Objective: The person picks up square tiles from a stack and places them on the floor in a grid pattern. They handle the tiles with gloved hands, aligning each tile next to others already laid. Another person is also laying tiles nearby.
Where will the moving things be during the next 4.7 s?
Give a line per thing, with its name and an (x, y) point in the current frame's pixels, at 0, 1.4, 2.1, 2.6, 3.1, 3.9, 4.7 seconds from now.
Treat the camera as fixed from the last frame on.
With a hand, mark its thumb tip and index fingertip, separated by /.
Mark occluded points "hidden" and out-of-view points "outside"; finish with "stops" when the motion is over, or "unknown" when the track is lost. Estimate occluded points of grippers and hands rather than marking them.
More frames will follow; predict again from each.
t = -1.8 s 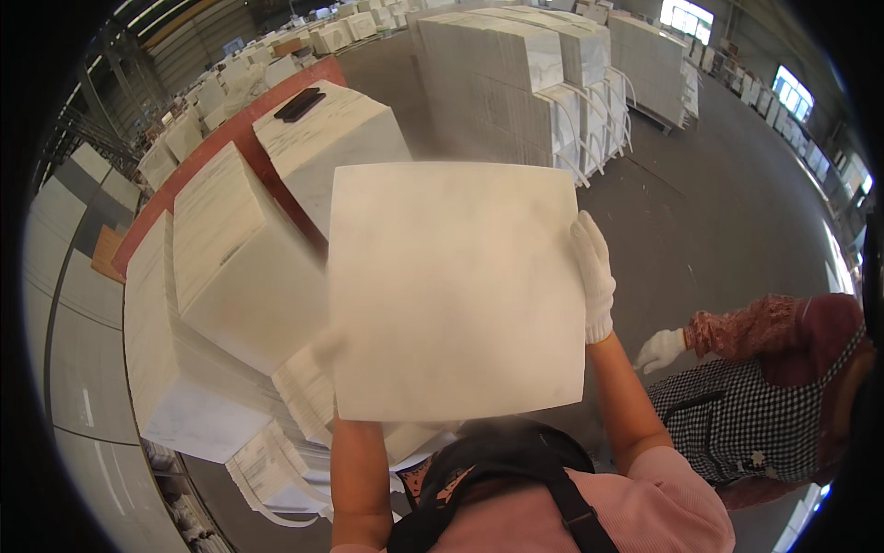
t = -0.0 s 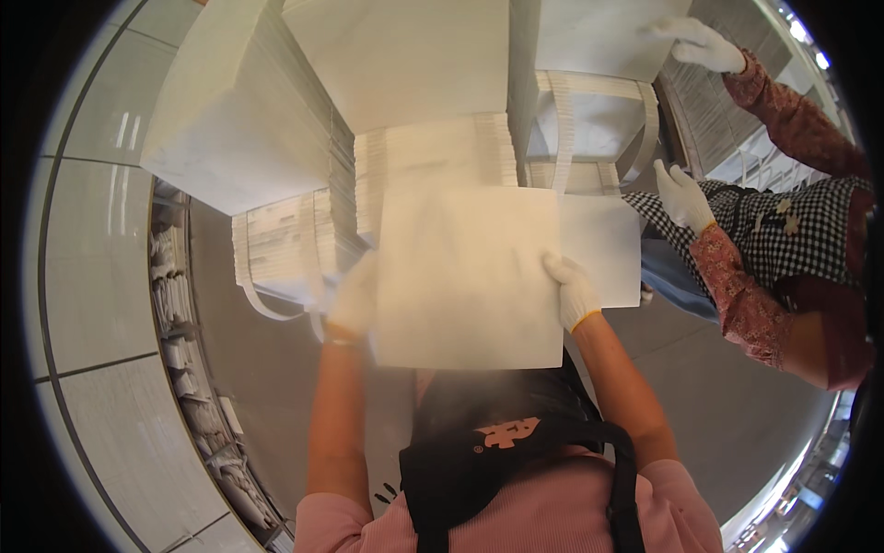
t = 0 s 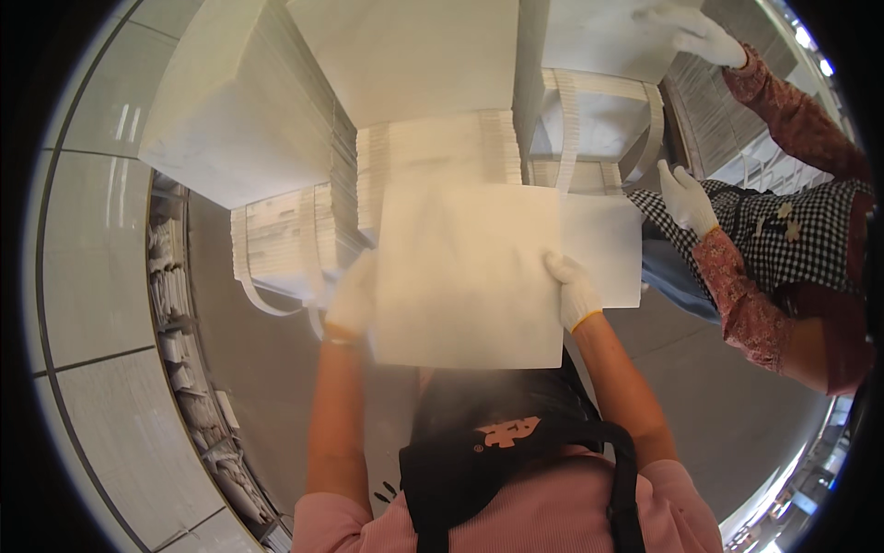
white marble tile with faint veins: (470, 276) (447, 267) (429, 242) (407, 309) (275, 356) (268, 401) (284, 377)
left hand: (363, 254)/(386, 249) (370, 331)/(406, 313) (412, 300)/(422, 279) (312, 418)/(330, 385) (213, 382)/(225, 363) (224, 390)/(237, 391) (230, 350)/(241, 356)
right hand: (549, 255)/(538, 255) (481, 265)/(479, 239) (510, 226)/(500, 217) (499, 304)/(472, 272) (304, 363)/(288, 334) (314, 423)/(314, 410) (428, 99)/(445, 80)

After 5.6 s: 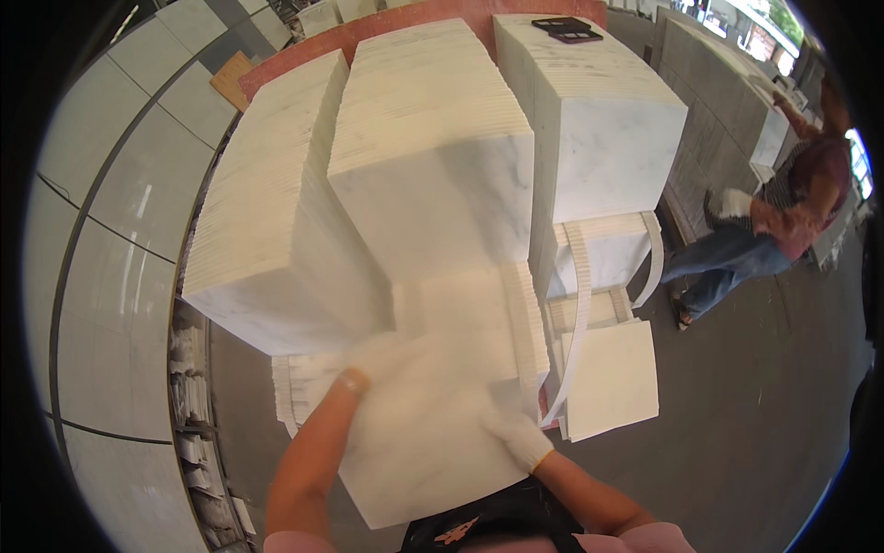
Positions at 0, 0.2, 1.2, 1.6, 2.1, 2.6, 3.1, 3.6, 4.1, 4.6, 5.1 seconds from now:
white marble tile with faint veins: (431, 435) (473, 380) (482, 338) stops
white marble tile with broad grey band: (442, 210) (442, 210) (443, 195) (450, 191) (450, 195) (456, 235) (496, 293) (560, 351) (589, 360) (693, 283) hidden
left hand: (417, 353)/(408, 345) (486, 295)/(484, 279) (374, 182)/(330, 178) (380, 192)/(339, 180) (372, 203)/(336, 198) (376, 253)/(357, 236) (400, 285)/(396, 278) (489, 323)/(494, 301) (524, 337)/(527, 325) (496, 285)/(491, 259) (447, 277)/(461, 259)
right hand: (486, 418)/(480, 421) (545, 376)/(538, 375) (522, 215)/(539, 181) (524, 213)/(540, 178) (531, 223)/(546, 184) (540, 240)/(540, 222) (574, 282)/(566, 274) (648, 354)/(635, 349) (673, 365)/(658, 359) (703, 384)/(724, 366) (614, 433)/(624, 423)

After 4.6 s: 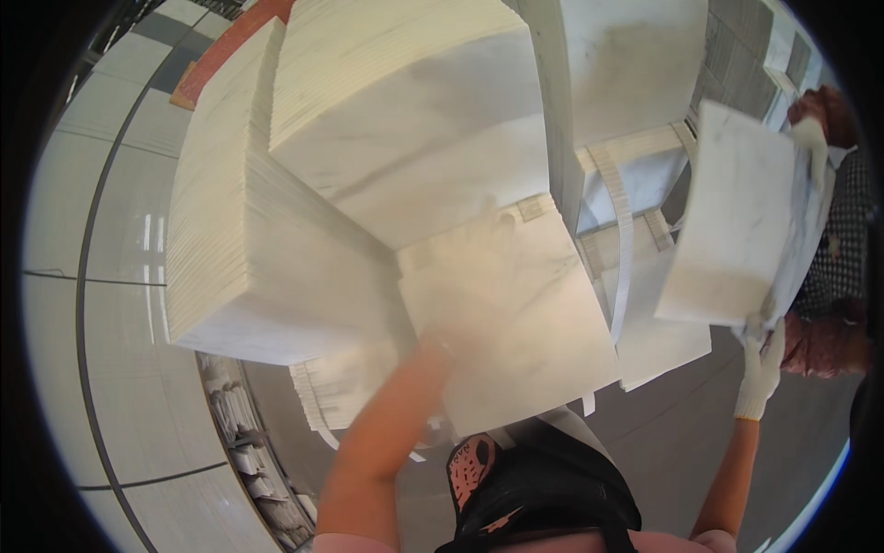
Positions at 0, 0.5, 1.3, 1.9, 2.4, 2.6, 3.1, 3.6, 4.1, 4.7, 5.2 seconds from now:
white marble tile with dark streak: (421, 145) (421, 145) (425, 154) (448, 221) (568, 348) (589, 380) (638, 364) (767, 267) (828, 183) (828, 183) hidden
left hand: (516, 253)/(505, 221) (457, 249)/(469, 223) (382, 210)/(339, 204) (383, 263)/(363, 247) (484, 331)/(486, 311) (504, 331)/(511, 325) (547, 304)/(565, 295) (608, 334)/(618, 319) (402, 274)/(382, 244) (292, 128)/(313, 137) (300, 144)/(312, 131)
right hand: (755, 341)/(775, 319) (664, 401)/(673, 384) (531, 145)/(551, 109) (552, 195)/(556, 184) (683, 360)/(676, 337) (682, 369)/(669, 357) (725, 364)/(707, 348) (789, 380)/(774, 359) (655, 331)/(644, 321) (521, 32)/(535, 41) (516, 28)/(523, 54)

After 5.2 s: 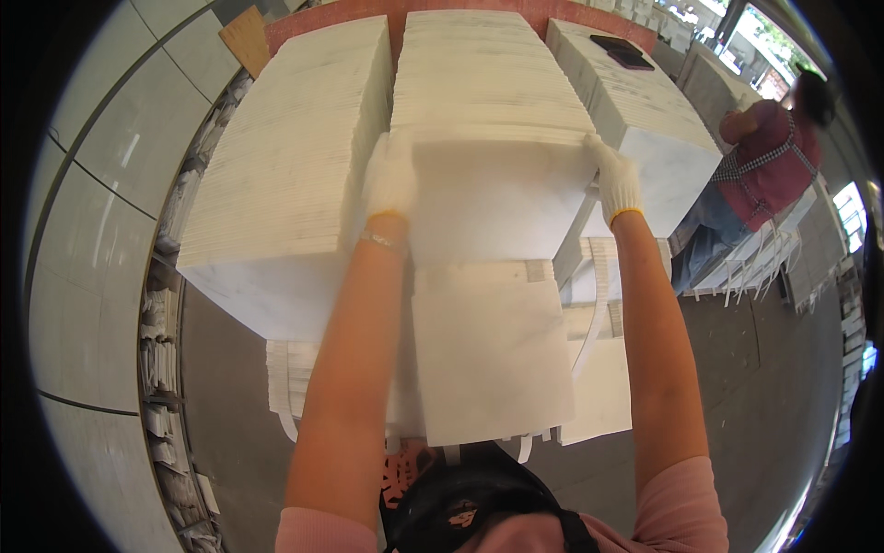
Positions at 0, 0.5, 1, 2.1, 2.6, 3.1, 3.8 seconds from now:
plain white marble tile: (495, 198) (497, 261) (502, 292) (494, 198) (497, 224) (496, 284) (480, 200)
left hand: (399, 143)/(406, 137) (406, 267)/(394, 232) (412, 324)/(414, 285) (409, 130)/(398, 130) (405, 211)/(399, 189) (404, 295)/(406, 268) (380, 312)/(349, 281)
right hand: (594, 136)/(584, 153) (621, 252)/(609, 233) (620, 306)/(614, 270) (585, 129)/(580, 149) (619, 202)/(601, 196) (631, 285)/(618, 257) (573, 173)/(593, 155)

